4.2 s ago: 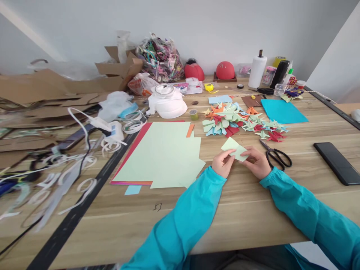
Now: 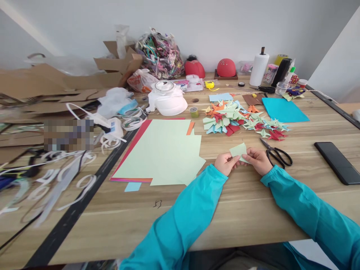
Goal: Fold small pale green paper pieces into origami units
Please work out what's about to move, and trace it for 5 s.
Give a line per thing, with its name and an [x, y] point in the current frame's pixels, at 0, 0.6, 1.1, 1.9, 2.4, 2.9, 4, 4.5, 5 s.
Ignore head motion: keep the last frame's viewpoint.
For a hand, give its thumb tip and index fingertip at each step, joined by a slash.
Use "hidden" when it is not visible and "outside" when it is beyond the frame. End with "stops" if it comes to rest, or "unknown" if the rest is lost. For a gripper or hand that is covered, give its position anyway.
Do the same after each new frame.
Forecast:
right hand: [243, 156]/[243, 158] [243, 156]/[245, 159] [243, 155]/[244, 159] [240, 161]/[241, 164] [240, 160]/[249, 161] [242, 156]/[253, 161] [241, 161]/[242, 163] [241, 163]/[241, 164] [241, 164]/[242, 168]

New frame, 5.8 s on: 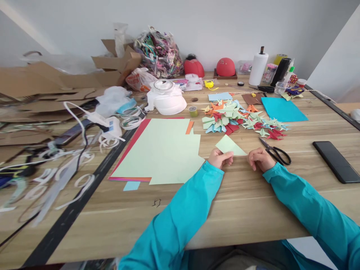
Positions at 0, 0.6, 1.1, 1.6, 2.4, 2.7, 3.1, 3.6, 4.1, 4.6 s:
small pale green paper: [229, 146] [235, 149] [232, 149] [229, 151] [233, 149] [233, 148] [230, 147] [236, 151] [234, 151] [233, 149]
left hand: [237, 153]/[233, 158] [244, 160]/[241, 163] [241, 159]/[238, 163] [238, 160]/[238, 164] [232, 159]/[233, 164] [231, 156]/[233, 162] [233, 153]/[230, 161] [242, 160]/[240, 166] [242, 161]/[236, 167] [240, 158]/[231, 167]
right hand: [249, 159]/[250, 165] [241, 163]/[243, 165] [242, 163]/[245, 168] [244, 161]/[247, 166] [250, 157]/[253, 162] [247, 159]/[250, 164] [248, 159]/[250, 164] [240, 162]/[242, 165] [242, 160]/[251, 167] [243, 155]/[253, 167]

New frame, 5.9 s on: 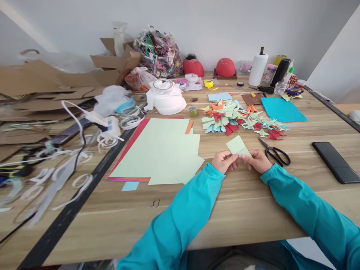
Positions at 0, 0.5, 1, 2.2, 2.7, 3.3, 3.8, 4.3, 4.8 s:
left hand: [241, 155]/[240, 160] [230, 149]/[234, 143] [234, 151]/[232, 141] [236, 152]/[232, 152] [240, 156]/[235, 153] [241, 157]/[234, 157] [243, 157]/[241, 159] stops
right hand: [241, 157]/[245, 164] [242, 154]/[245, 145] [240, 162]/[235, 159] [242, 154]/[242, 154] [243, 152]/[244, 152] [240, 156]/[239, 154] stops

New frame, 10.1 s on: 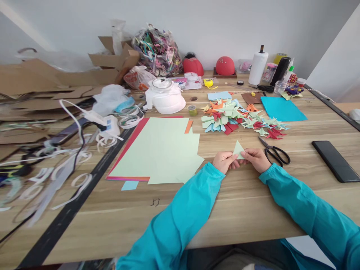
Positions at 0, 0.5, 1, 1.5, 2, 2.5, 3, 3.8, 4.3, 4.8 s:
left hand: [240, 154]/[239, 164] [240, 157]/[238, 165] [240, 156]/[238, 164] [239, 152]/[238, 159] [237, 151]/[236, 157] [236, 150]/[235, 157] [244, 159]/[241, 165] [244, 160]/[238, 167] [244, 160]/[239, 164] [243, 160]/[239, 164]
right hand: [241, 154]/[240, 160] [240, 155]/[240, 161] [239, 155]/[243, 163] [241, 154]/[245, 159] [243, 151]/[247, 156] [248, 144]/[250, 154] [240, 155]/[243, 163] [240, 158]/[243, 169] [241, 156]/[245, 167] [240, 164]/[242, 166]

